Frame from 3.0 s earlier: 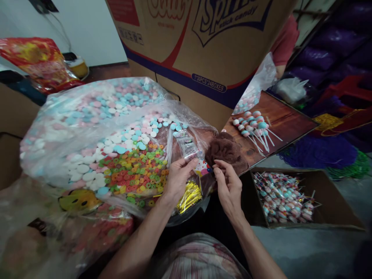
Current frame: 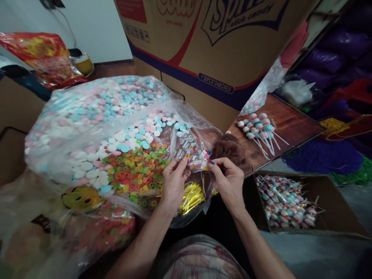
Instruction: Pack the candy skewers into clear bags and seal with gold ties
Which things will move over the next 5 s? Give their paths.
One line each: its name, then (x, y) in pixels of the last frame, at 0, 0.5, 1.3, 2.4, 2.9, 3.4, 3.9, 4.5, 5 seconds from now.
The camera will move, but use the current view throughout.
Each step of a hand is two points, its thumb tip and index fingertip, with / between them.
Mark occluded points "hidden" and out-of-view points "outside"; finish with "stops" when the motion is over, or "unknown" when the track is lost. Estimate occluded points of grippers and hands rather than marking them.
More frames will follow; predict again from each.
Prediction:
clear printed candy bag: (196, 160) (199, 159) (198, 148) (192, 148) (193, 150) (197, 150) (195, 151) (192, 152) (190, 150)
pastel marshmallow skewer: hidden hidden (260, 132) (225, 159) (226, 161) (220, 159) (213, 158) (202, 163) (202, 162)
left hand: (190, 157)/(187, 161) (194, 154)/(188, 156) (188, 143)/(187, 143) (185, 142)/(183, 147) (187, 143)/(185, 149) (191, 145)/(189, 146) (187, 144)/(185, 148) (190, 144)/(191, 148) (190, 145)/(197, 150)
right hand: (211, 163)/(211, 166) (222, 160)/(221, 170) (271, 139)/(265, 141) (258, 174)/(255, 173) (259, 177)/(257, 175) (248, 174)/(246, 174) (239, 177)/(238, 180) (224, 183)/(223, 190) (225, 181)/(222, 189)

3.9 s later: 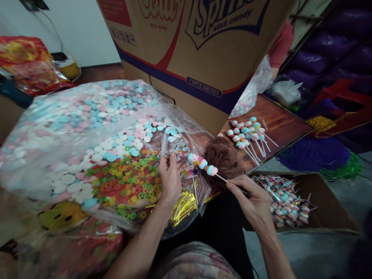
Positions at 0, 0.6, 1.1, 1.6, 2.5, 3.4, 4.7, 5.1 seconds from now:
clear printed candy bag: (185, 157) (182, 159) (180, 157) (180, 156) (191, 158) (193, 161) (156, 156) (149, 154)
pastel marshmallow skewer: (203, 164) (192, 169) (193, 169) (191, 168) (192, 159) (194, 161) (156, 158) (149, 156)
left hand: (176, 151)/(175, 154) (179, 151)/(181, 154) (179, 152)/(187, 157) (180, 152)/(189, 158) (200, 159)/(205, 168) (208, 174)/(215, 177) (155, 167)/(160, 171) (152, 168)/(148, 171)
right hand: (230, 183)/(229, 186) (215, 190)/(214, 198) (215, 188)/(213, 196) (214, 190)/(211, 196) (204, 184)/(200, 188) (205, 188)/(205, 199) (185, 196)/(183, 201) (162, 204)/(161, 206)

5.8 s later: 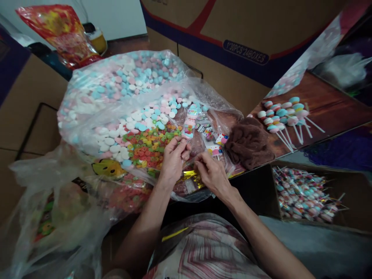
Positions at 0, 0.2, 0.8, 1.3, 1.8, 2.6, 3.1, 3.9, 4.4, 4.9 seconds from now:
clear printed candy bag: (189, 125) (187, 126) (183, 126) (177, 121) (180, 122) (182, 122) (184, 125) (226, 137) (230, 138) (230, 137)
pastel marshmallow skewer: (189, 127) (186, 129) (182, 128) (177, 124) (180, 124) (182, 124) (184, 128) (225, 139) (230, 141) (229, 140)
gold twist tie: (175, 233) (175, 233) hidden hidden hidden hidden (186, 206) (214, 149) (222, 155) (225, 156)
left hand: (190, 140)/(187, 140) (187, 140)/(186, 141) (183, 139)/(181, 140) (177, 137)/(177, 136) (176, 136)/(177, 136) (176, 136)/(177, 136) (185, 140)/(184, 142) (214, 148)/(211, 157) (225, 152)/(218, 157) (223, 156)/(221, 155)
right hand: (197, 162)/(195, 166) (195, 163)/(191, 165) (180, 198)/(177, 200) (181, 221)/(177, 229) (182, 232)/(186, 240) (183, 227)/(181, 233) (192, 204)/(193, 210) (217, 155)/(219, 160) (224, 158)/(224, 159) (225, 157)/(228, 165)

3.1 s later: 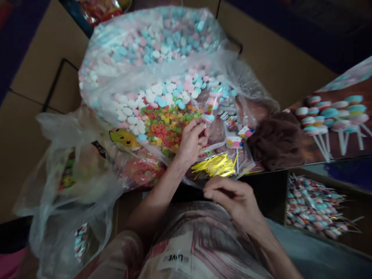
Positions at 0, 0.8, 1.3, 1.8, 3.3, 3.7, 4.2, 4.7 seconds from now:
clear printed candy bag: (212, 105) (260, 126) (266, 129) (266, 128) (327, 167) (338, 175) hidden hidden
pastel marshmallow skewer: (211, 108) (257, 129) (264, 132) (264, 131) (324, 171) (335, 178) hidden hidden
gold twist tie: (205, 191) (248, 137) (258, 145) (262, 148) (343, 197) (329, 197) hidden hidden
left hand: (209, 123)/(207, 124) (241, 137)/(234, 147) (257, 143)/(244, 148) (252, 148)/(247, 147) (348, 188)/(332, 191) (282, 159)/(285, 157) (230, 127)/(230, 129) (230, 129)/(229, 127)
right hand: (206, 190)/(206, 196) (244, 146)/(243, 151) (251, 150)/(250, 151) (253, 149)/(255, 159) (331, 197)/(316, 196) (318, 197)/(312, 197) (286, 168)/(280, 164) (247, 126)/(245, 125)

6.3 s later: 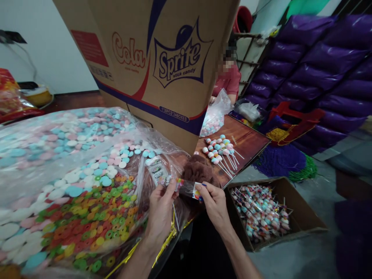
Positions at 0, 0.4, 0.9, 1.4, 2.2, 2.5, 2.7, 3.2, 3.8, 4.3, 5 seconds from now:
clear printed candy bag: (185, 187) (182, 178) (172, 171) (177, 174) (182, 186) (182, 188) (178, 186) (168, 184) (158, 186) (141, 182) (125, 177)
pastel marshmallow skewer: (210, 154) (210, 154) (218, 162) (207, 180) (192, 190) (188, 191) (181, 188) (169, 187) (155, 190) (139, 190) (123, 182)
left hand: (178, 178)/(175, 180) (171, 174)/(167, 175) (164, 170)/(162, 171) (167, 170)/(164, 172) (175, 175)/(171, 175) (175, 174)/(175, 176) (181, 178)/(181, 181) (174, 182)/(178, 184) (167, 196)/(177, 197) (146, 201)/(150, 196) (128, 196)/(127, 199)
right hand: (197, 185)/(205, 199) (217, 164)/(216, 166) (228, 175)/(225, 177) (226, 193)/(223, 194) (211, 199)/(208, 203) (205, 200)/(203, 205) (197, 199)/(194, 204) (190, 211)/(189, 220) (170, 211)/(171, 222) (156, 211)/(158, 226) (135, 263)/(131, 275)

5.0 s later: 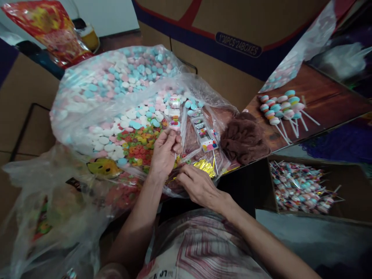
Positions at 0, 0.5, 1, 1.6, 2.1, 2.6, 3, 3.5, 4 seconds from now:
clear printed candy bag: (175, 113) (188, 121) (217, 123) (227, 124) (239, 132) (227, 128) (236, 129) (230, 150) (249, 153)
pastel marshmallow skewer: (175, 116) (187, 124) (216, 126) (226, 127) (237, 134) (226, 131) (235, 132) (229, 151) (250, 155)
gold twist tie: hidden (198, 156) (211, 140) (217, 143) (225, 149) (225, 150) (235, 156) (234, 154) (254, 162)
left hand: (180, 130)/(177, 134) (188, 132)/(183, 132) (215, 141)/(209, 137) (216, 142)/(214, 145) (226, 144)/(227, 146) (222, 147)/(219, 145) (230, 146)/(229, 145) (226, 142)/(231, 158) (250, 149)/(251, 167)
right hand: (182, 179)/(179, 185) (199, 152)/(201, 151) (217, 139)/(220, 140) (222, 144)/(222, 149) (228, 148)/(230, 152) (233, 151)/(220, 148) (231, 153)/(227, 155) (240, 151)/(238, 157) (259, 162)/(256, 165)

